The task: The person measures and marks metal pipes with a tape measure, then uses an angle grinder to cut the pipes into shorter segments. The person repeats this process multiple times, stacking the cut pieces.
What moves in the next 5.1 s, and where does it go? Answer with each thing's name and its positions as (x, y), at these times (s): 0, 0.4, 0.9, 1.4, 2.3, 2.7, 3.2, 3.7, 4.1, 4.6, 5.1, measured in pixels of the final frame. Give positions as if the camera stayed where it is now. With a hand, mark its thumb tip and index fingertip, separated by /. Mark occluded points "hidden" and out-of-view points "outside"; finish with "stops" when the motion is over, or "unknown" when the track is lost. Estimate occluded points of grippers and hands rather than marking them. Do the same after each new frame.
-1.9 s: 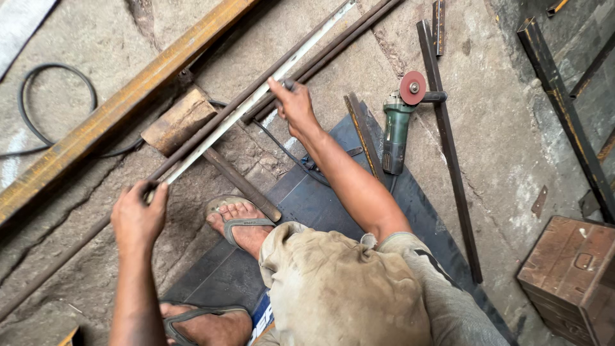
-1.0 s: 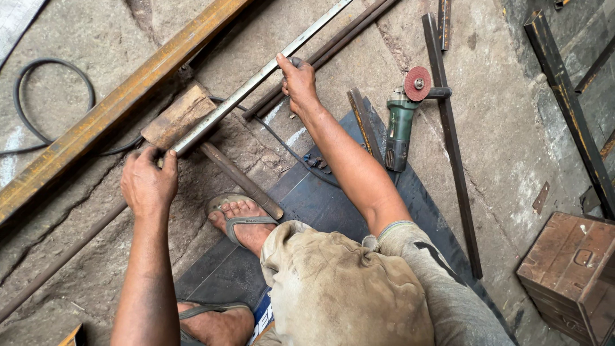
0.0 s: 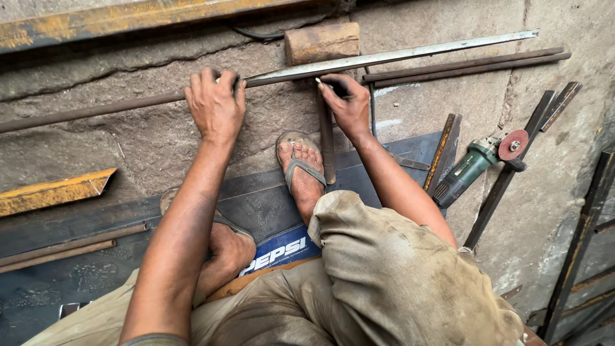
tape measure: (229, 85) (229, 81) (228, 82) (227, 78) (226, 75) (228, 80) (256, 143) (242, 138) stops
long rusty metal pipe: (255, 83) (255, 83) (255, 83) (255, 83) (255, 83) (255, 83) (255, 83) (255, 83) (254, 83) (286, 70) (307, 71)
small white chalk: (319, 82) (291, 78) (288, 76) (274, 76) (283, 114) (295, 131) (323, 157) hidden hidden hidden hidden
left hand: (243, 84)/(232, 81) (245, 82)/(234, 81) (245, 81)/(233, 80) (246, 80)/(234, 80) (246, 78)/(235, 78) (248, 81)/(237, 77) (267, 141)/(264, 138) (233, 134)/(204, 105) (203, 100)/(186, 91) (270, 80)/(257, 69) (256, 92)/(242, 61)
right hand: (321, 85)/(325, 76) (293, 81)/(295, 75) (289, 77)/(293, 70) (278, 83)/(280, 75) (284, 116)/(287, 110) (298, 134)/(297, 127) (325, 162)/(323, 152) (257, 140)/(253, 130) (322, 132)/(337, 114) (338, 141)/(356, 123) (460, 162)/(465, 163)

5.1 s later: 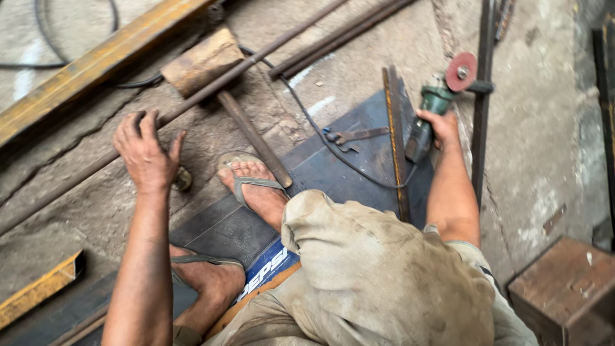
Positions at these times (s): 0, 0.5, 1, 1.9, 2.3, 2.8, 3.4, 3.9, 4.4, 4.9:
green angle grinder: (432, 108) (368, 106) (332, 100) (339, 95) (325, 92) (323, 93) (324, 92) (324, 91) stops
long rusty metal pipe: (183, 108) (183, 108) (183, 108) (207, 105) (200, 103) (198, 101) (197, 102) (197, 102) (197, 102) (197, 107)
left hand: (183, 135)/(153, 114) (336, 180)/(309, 139) (339, 187)/(326, 146) (196, 127)/(176, 127) (202, 120)/(180, 125) (201, 118)/(180, 124) (201, 119)/(179, 124) (203, 119)/(179, 123) (203, 115)/(178, 121) (200, 114)/(187, 123)
right hand: (420, 113)/(426, 111) (351, 127)/(359, 109) (332, 113)/(313, 101) (328, 117)/(337, 88) (315, 116)/(324, 83) (313, 116)/(321, 83) (314, 117)/(325, 85) (314, 115)/(326, 82) (311, 108)/(322, 78) (312, 109)/(321, 80)

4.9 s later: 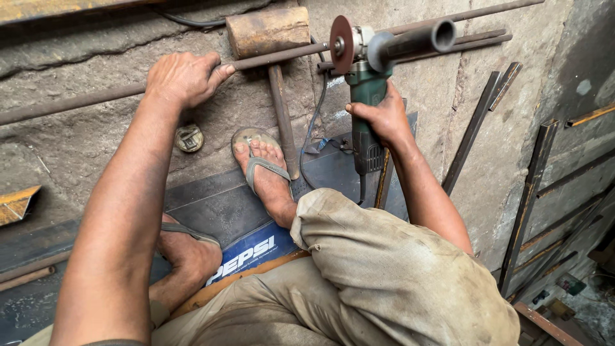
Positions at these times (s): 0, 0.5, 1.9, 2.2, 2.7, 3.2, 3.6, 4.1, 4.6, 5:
green angle grinder: (367, 88) (367, 86) (370, 85) (368, 83) (366, 88) (365, 107) (363, 102) (361, 99) (378, 115) (382, 110)
long rusty metal pipe: (269, 59) (270, 56) (269, 55) (267, 55) (258, 57) (252, 57) (246, 60) (249, 59) (159, 77) (159, 77)
left hand: (234, 66)/(210, 70) (235, 63)/(216, 66) (240, 70)/(210, 67) (242, 70)/(211, 70) (239, 63)/(214, 67) (234, 51)/(218, 55) (236, 64)/(215, 54) (236, 69)/(212, 61) (234, 59)/(215, 47) (340, 180)/(352, 168)
right hand: (350, 106)/(365, 82) (350, 105)/(365, 80) (351, 104)/(367, 81) (350, 104)/(367, 81) (349, 111)/(366, 86) (345, 123)/(363, 100) (344, 119)/(362, 93) (343, 118)/(362, 95) (360, 126)/(366, 113) (364, 113)/(363, 108)

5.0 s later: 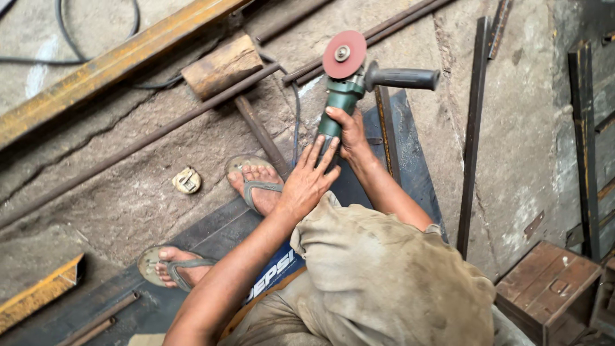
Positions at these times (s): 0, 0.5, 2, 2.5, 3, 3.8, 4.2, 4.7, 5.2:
tape measure: (186, 181) (186, 181) (186, 181) (188, 177) (189, 174) (219, 170) (228, 174) (242, 182) (116, 206)
green angle grinder: (340, 104) (337, 102) (431, 112) stops
long rusty metal pipe: (144, 143) (144, 143) (114, 153) (163, 127) stops
small white chalk: hidden hidden hidden hidden hidden (275, 134) (248, 139) hidden hidden
left hand: (328, 181)/(337, 166) (335, 183)/(316, 138) (64, 194)/(32, 201) (212, 110)/(157, 84) (208, 188)/(178, 166) (233, 181)/(207, 161) (241, 183)/(223, 161) (249, 193)/(230, 149) (124, 198)/(115, 188)
right hand: (330, 111)/(331, 105) (332, 109)/(324, 103) (426, 112)/(453, 101) (327, 101)/(324, 83) (316, 102)/(312, 99) (272, 147)/(267, 132) (252, 143)/(246, 135) (248, 179)/(243, 175) (375, 36)/(377, 44)

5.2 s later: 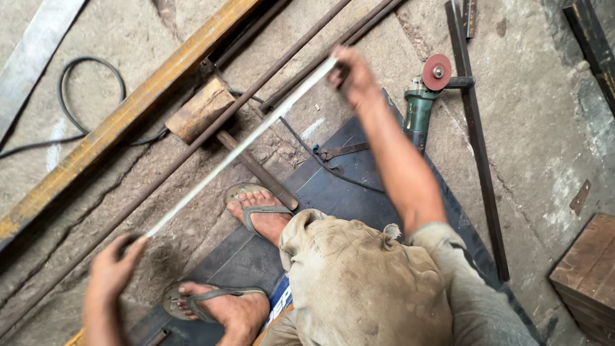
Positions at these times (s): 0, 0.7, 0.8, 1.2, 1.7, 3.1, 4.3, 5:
tape measure: (133, 246) (165, 185) (163, 185) (158, 186) (153, 180) (156, 183) (151, 182) (205, 208)
small white chalk: hidden hidden hidden hidden hidden (173, 165) (220, 180) (258, 177)
left hand: (146, 239)/(140, 232) (175, 175)/(166, 176) (175, 175)/(166, 175) (170, 177)/(159, 178) (164, 170)/(150, 169) (170, 175)/(159, 178) (169, 173)/(160, 177) (223, 208)/(198, 195)
right hand: (333, 55)/(337, 61) (273, 76)/(280, 87) (270, 76)/(275, 85) (266, 83)/(268, 88) (276, 82)/(272, 82) (178, 165)/(175, 160) (226, 182)/(223, 174) (262, 180)/(258, 170)

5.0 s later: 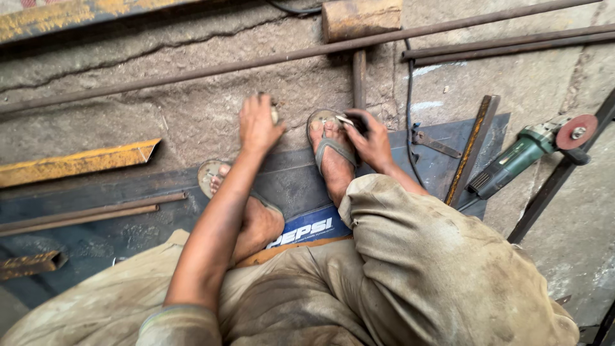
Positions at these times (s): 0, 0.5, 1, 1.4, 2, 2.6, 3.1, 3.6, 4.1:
green angle grinder: (522, 157) (522, 157) (522, 157) (522, 157) (526, 143) (453, 90) (462, 91) (467, 87) (456, 78)
long rusty metal pipe: (293, 55) (293, 55) (277, 53) (319, 39) (318, 40) (318, 40) (318, 40) (318, 40) (343, 38)
left hand: (284, 125)/(271, 98) (215, 73)/(181, 44) (305, 59)/(283, 51) (312, 55)/(297, 44) (293, 86)/(288, 61) (427, 172)/(418, 127) (409, 175)/(406, 131) (321, 68)/(299, 43) (311, 58)/(293, 49)
right hand: (347, 125)/(348, 113) (285, 104)/(282, 90) (348, 117)/(367, 98) (374, 116)/(395, 96) (511, 140)/(516, 139) (457, 101)/(439, 82) (455, 95)/(448, 88) (443, 101)/(461, 81) (431, 97)/(458, 68)

